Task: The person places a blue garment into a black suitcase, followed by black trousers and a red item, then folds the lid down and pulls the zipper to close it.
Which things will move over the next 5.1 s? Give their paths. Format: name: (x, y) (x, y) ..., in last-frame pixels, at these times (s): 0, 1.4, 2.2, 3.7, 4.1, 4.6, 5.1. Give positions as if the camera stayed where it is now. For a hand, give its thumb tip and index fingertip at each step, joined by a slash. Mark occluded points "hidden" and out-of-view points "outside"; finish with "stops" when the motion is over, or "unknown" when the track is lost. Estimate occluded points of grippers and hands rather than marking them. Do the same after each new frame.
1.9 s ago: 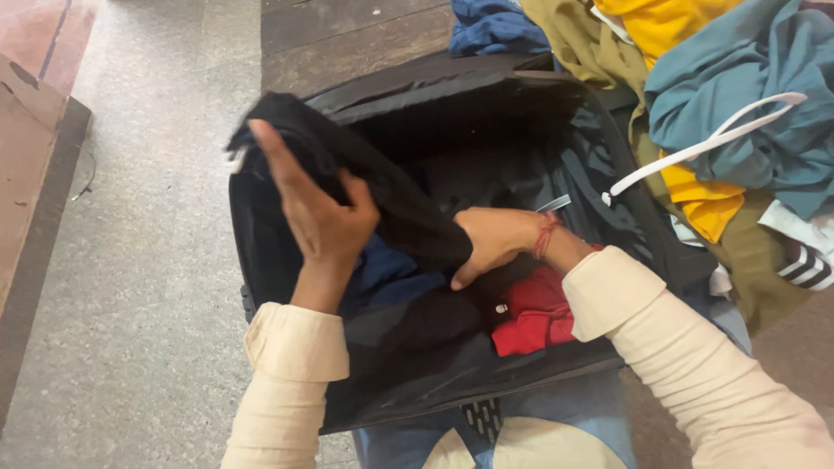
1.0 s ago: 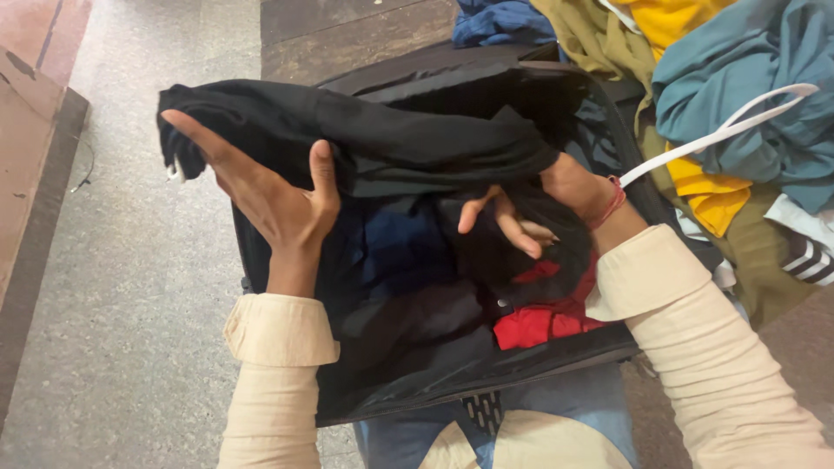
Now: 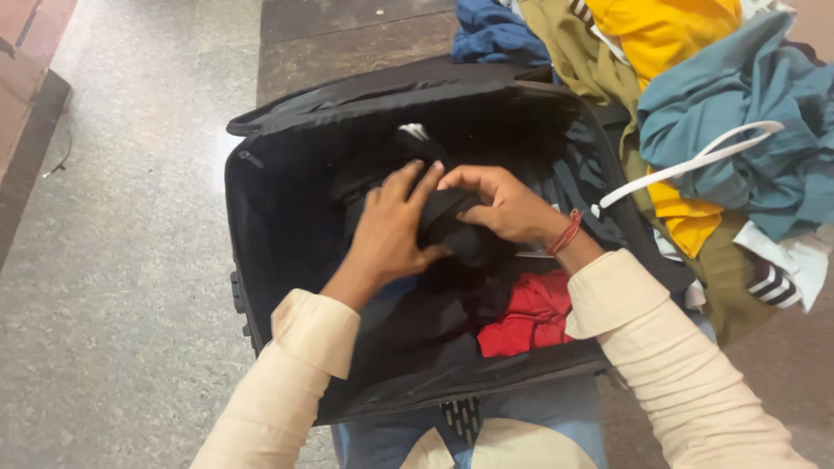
black garment with white drawstring: (450, 228) (393, 214) (463, 229) (459, 247) (453, 233) (452, 290) (431, 236)
left hand: (440, 240)/(430, 160) (321, 147)/(373, 130) (429, 222)/(441, 189) (449, 215)/(443, 199) (414, 180)/(415, 192) (416, 188)/(417, 182) (356, 171)/(341, 149)
right hand: (458, 216)/(442, 196) (462, 238)/(495, 244) (458, 202)/(451, 174) (455, 228)/(452, 177) (475, 175)/(479, 190) (420, 262)/(418, 182) (453, 288)/(441, 271)

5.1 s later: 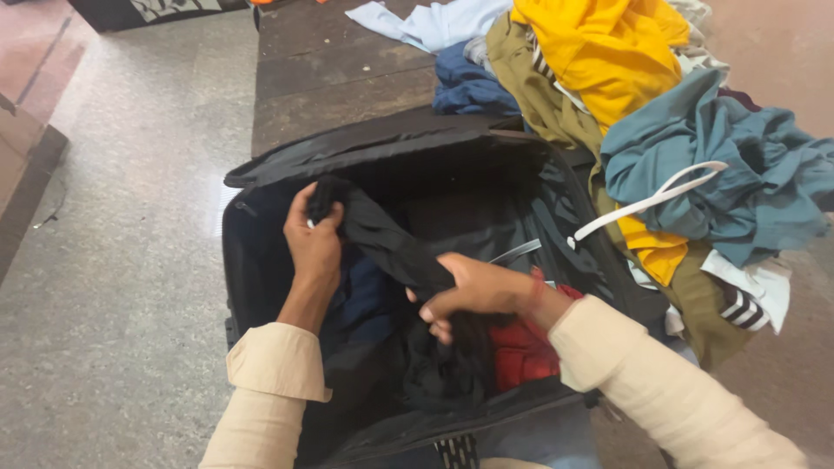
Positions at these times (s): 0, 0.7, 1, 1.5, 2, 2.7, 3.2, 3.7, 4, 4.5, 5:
black garment with white drawstring: (410, 267) (589, 164) (543, 249) (490, 312) (702, 225) (710, 188) (619, 148) stops
charcoal-black trousers: (365, 378) (365, 378) (365, 378) (365, 378) (365, 378) (365, 378) (365, 378) (365, 378) (365, 378) (365, 378) (385, 348)
left hand: (340, 207)/(326, 187) (338, 194)/(329, 184) (387, 219)/(379, 205) (405, 292)/(441, 302) (421, 269)/(440, 270) (421, 290)/(419, 275) (374, 253)/(363, 233) (348, 246)/(331, 230) (364, 246)/(351, 226) (383, 259)/(376, 239) (382, 261)/(376, 240)
right hand: (434, 316)/(422, 300) (757, 150)/(761, 147) (620, 224)/(617, 169) (445, 251)/(450, 239) (691, 176)/(730, 115) (630, 142)/(621, 94) (460, 250)/(448, 226) (407, 295)/(403, 242) (420, 284)/(405, 259) (407, 348)/(406, 312) (410, 355)/(388, 332)

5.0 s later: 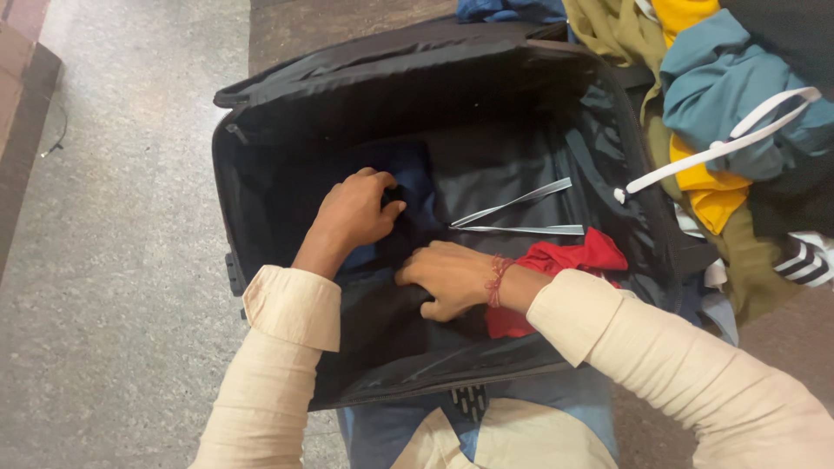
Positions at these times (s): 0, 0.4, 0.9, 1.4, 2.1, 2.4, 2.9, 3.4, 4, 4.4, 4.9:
charcoal-black trousers: (404, 313) (422, 228) (455, 184) (460, 205) (468, 152) (460, 144) (442, 184) (465, 120) (424, 204) (437, 206) (532, 158)
left hand: (397, 206)/(390, 183) (374, 142)/(378, 157) (414, 169)/(381, 158) (406, 177)/(404, 168) (374, 141)/(406, 122) (404, 154)/(400, 158) (453, 216)/(442, 192) (266, 91)/(251, 89) (390, 241)/(332, 176) (378, 230)/(365, 177) (332, 143)/(327, 124)
right hand: (427, 307)/(404, 282) (464, 199)/(454, 181) (511, 120)/(501, 96) (505, 144)/(519, 110) (478, 161)/(470, 120) (518, 110)/(496, 115) (477, 145)/(456, 155) (605, 65)/(610, 44) (443, 204)/(466, 128) (482, 180)/(471, 163) outside

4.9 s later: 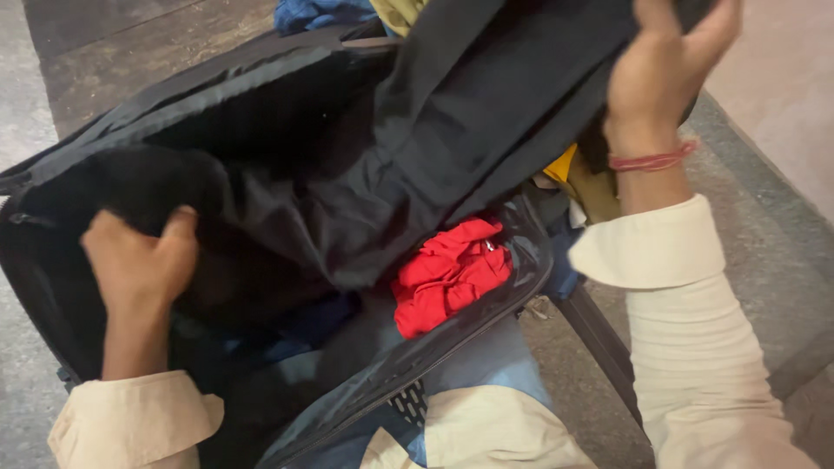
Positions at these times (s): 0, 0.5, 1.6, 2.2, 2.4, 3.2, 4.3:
charcoal-black trousers: (391, 169) (381, 182) (409, 171) (415, 189) (415, 193) (415, 235) (394, 212)
left hand: (179, 210)/(167, 191) (228, 204)/(167, 170) (238, 232)/(232, 192) (107, 207)/(186, 183) (162, 275)/(255, 280) (371, 300)/(322, 213) (154, 180)/(143, 171)
right hand: outside (467, 132)/(522, 49) (515, 122)/(552, 72) (480, 140)/(482, 65) (516, 104)/(517, 91) (438, 294)/(412, 170) (418, 273)/(386, 249)

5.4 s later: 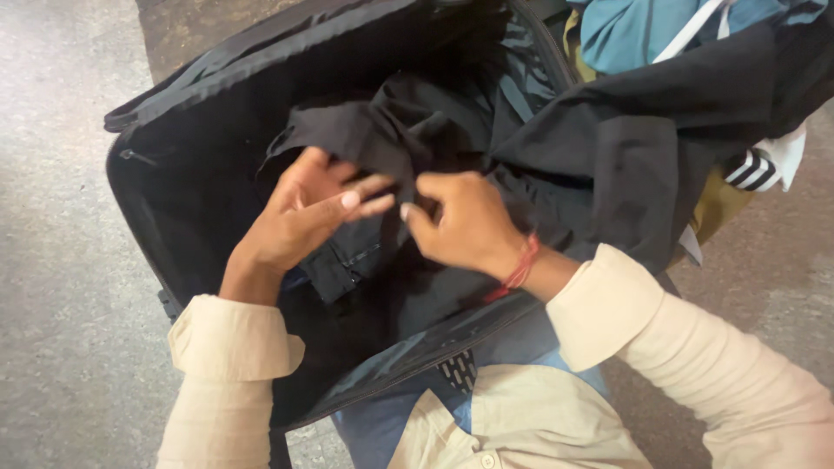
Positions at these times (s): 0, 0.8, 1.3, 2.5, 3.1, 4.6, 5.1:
charcoal-black trousers: (508, 169) (514, 175) (541, 154) (536, 155) (539, 156) stops
left hand: (354, 200)/(359, 140) (332, 202)/(359, 148) (374, 201)/(380, 206) (380, 178)/(383, 181) (351, 160)/(353, 157) (416, 199)/(403, 190) (414, 193)/(413, 188)
right hand: (400, 208)/(428, 204) (388, 288)/(370, 250) (418, 203)/(402, 178) (414, 215)/(398, 212) (441, 167)/(453, 160) (442, 173)/(460, 168) (440, 169)/(460, 162)

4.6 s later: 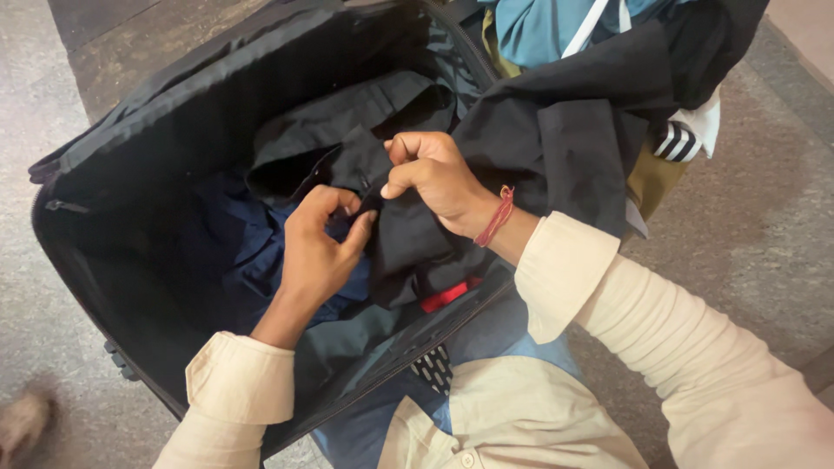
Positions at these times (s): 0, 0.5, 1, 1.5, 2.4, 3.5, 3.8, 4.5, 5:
charcoal-black trousers: (482, 156) (486, 157) (473, 159) (484, 160) (440, 174) (504, 202) (536, 200) outside outside
left hand: (368, 212)/(353, 205) (364, 206)/(362, 202) (348, 194)/(341, 187) (343, 201)/(344, 210) (303, 192)/(310, 188) (419, 244)/(416, 233) (424, 241)/(428, 226) outside outside
right hand: (390, 182)/(407, 175) (389, 178)/(407, 169) (369, 187)/(382, 177) (371, 174)/(382, 164) (330, 283)/(287, 214) (590, 174)/(561, 99) (639, 183)/(586, 125) (636, 69)/outside (658, 79)/outside

